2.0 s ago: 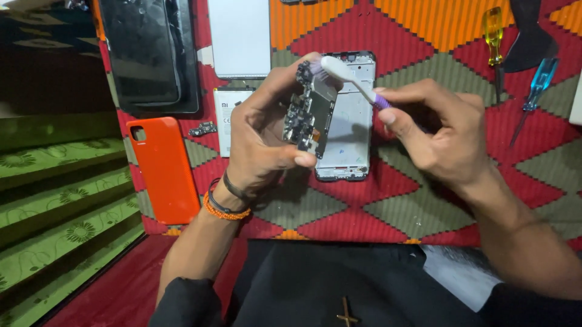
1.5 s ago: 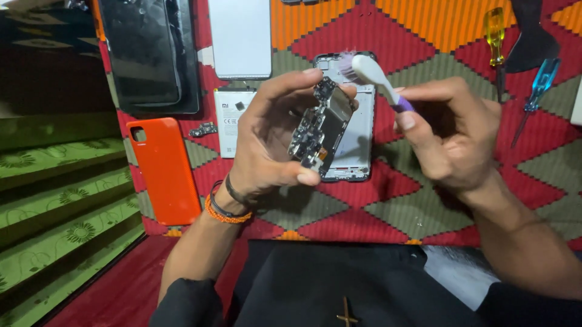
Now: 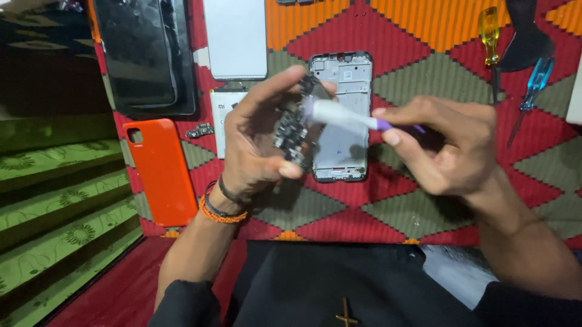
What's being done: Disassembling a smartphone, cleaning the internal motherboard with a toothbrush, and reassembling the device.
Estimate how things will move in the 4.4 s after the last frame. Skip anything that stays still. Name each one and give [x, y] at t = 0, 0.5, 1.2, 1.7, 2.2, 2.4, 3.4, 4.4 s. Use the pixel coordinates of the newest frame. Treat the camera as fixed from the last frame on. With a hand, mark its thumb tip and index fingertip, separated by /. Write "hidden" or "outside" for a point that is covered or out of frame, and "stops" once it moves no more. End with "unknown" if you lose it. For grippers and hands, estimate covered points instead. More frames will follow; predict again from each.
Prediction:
smartphone motherboard: [299, 123] [323, 108] [329, 97] [329, 100] [327, 99] [335, 106] [337, 105] [338, 101]
white and purple toothbrush: [377, 124] [418, 100] [404, 90] [375, 114] [381, 117] [388, 103] [389, 107] [441, 60]
left hand: [297, 170]/[299, 72] [337, 154]/[300, 63] [339, 125]/[303, 74] [339, 127]/[307, 74] [339, 131]/[308, 72] [341, 136]/[318, 76] [342, 133]/[321, 77] [310, 121]/[328, 107]
right hand: [392, 129]/[384, 119] [418, 111]/[404, 98] [411, 93]/[408, 87] [387, 113]/[391, 104] [388, 120]/[394, 108] [395, 117]/[397, 101] [399, 129]/[392, 115] [426, 64]/[454, 39]

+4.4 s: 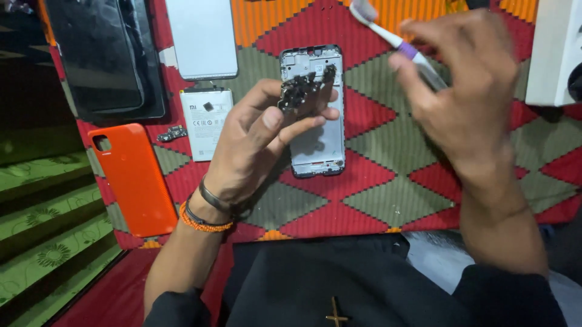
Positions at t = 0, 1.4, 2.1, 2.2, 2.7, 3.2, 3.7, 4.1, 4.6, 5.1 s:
smartphone motherboard: [307, 92] [326, 101] [348, 65] [332, 66] [297, 69] [301, 67] stops
white and purple toothbrush: [406, 48] [401, 28] stops
left hand: [279, 113]/[298, 99] [299, 109]/[312, 107] [244, 100]/[245, 71] [228, 94]/[215, 63] [265, 84]/[262, 50] [283, 89]/[277, 47] [289, 87]/[285, 51] [288, 84]/[286, 57] [291, 84]/[289, 49] [289, 84]/[286, 50]
right hand: [393, 54]/[416, 28] [333, 121]/[356, 74] [362, 82]/[382, 24] [352, 82]/[356, 22] [322, 80]/[319, 34] [320, 84]/[314, 33] [320, 81]/[317, 37] [322, 76]/[317, 57] [319, 69]/[314, 54] [312, 64]/[308, 47]

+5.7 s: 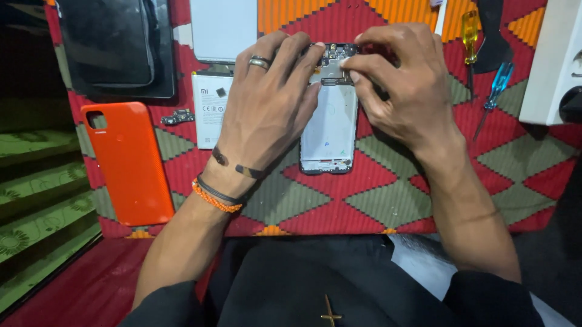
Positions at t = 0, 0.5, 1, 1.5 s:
left hand: [316, 81]/[320, 45] [315, 78]/[323, 65] [314, 79]/[322, 61] [316, 78]/[322, 60]

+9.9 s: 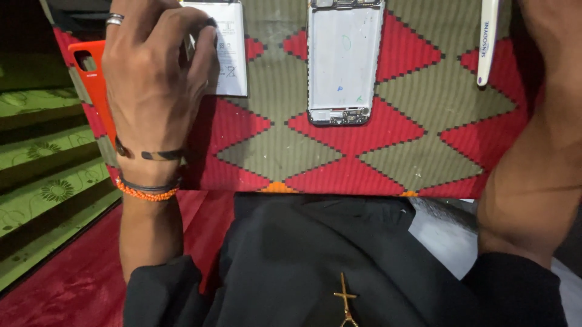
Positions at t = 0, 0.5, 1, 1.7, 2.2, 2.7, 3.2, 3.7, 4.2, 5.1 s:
tiny black camera module: hidden [266, 46] [331, 77] [352, 77] [348, 71] [351, 68] outside outside outside outside
left hand: [204, 22]/[198, 28] [262, 46]/[256, 42] [331, 79]/[320, 70] [343, 78]/[341, 69] [335, 71]/[335, 68] [333, 67]/[330, 63] [304, 27]/[302, 14] [321, 25]/[317, 19] [315, 23]/[314, 9] [311, 13]/[311, 7]

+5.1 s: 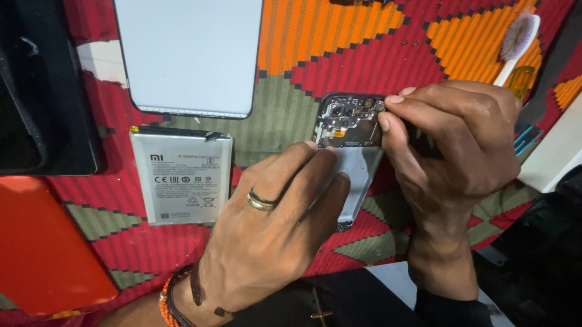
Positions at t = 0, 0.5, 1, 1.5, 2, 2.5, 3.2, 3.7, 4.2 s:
left hand: [337, 177]/[341, 175] [339, 175]/[340, 173] [337, 173]/[340, 174] [339, 176]/[340, 177] [336, 174]/[338, 176] [336, 176]/[337, 175] [340, 171]/[327, 169] [338, 172]/[329, 165] [334, 176]/[330, 170]
right hand: [384, 98]/[397, 102] [384, 97]/[396, 102] [385, 99]/[398, 106] [386, 93]/[395, 102] [386, 93]/[396, 96] [386, 93]/[397, 97] [381, 103]/[385, 104] [402, 103]/[381, 110] [403, 107]/[387, 105]

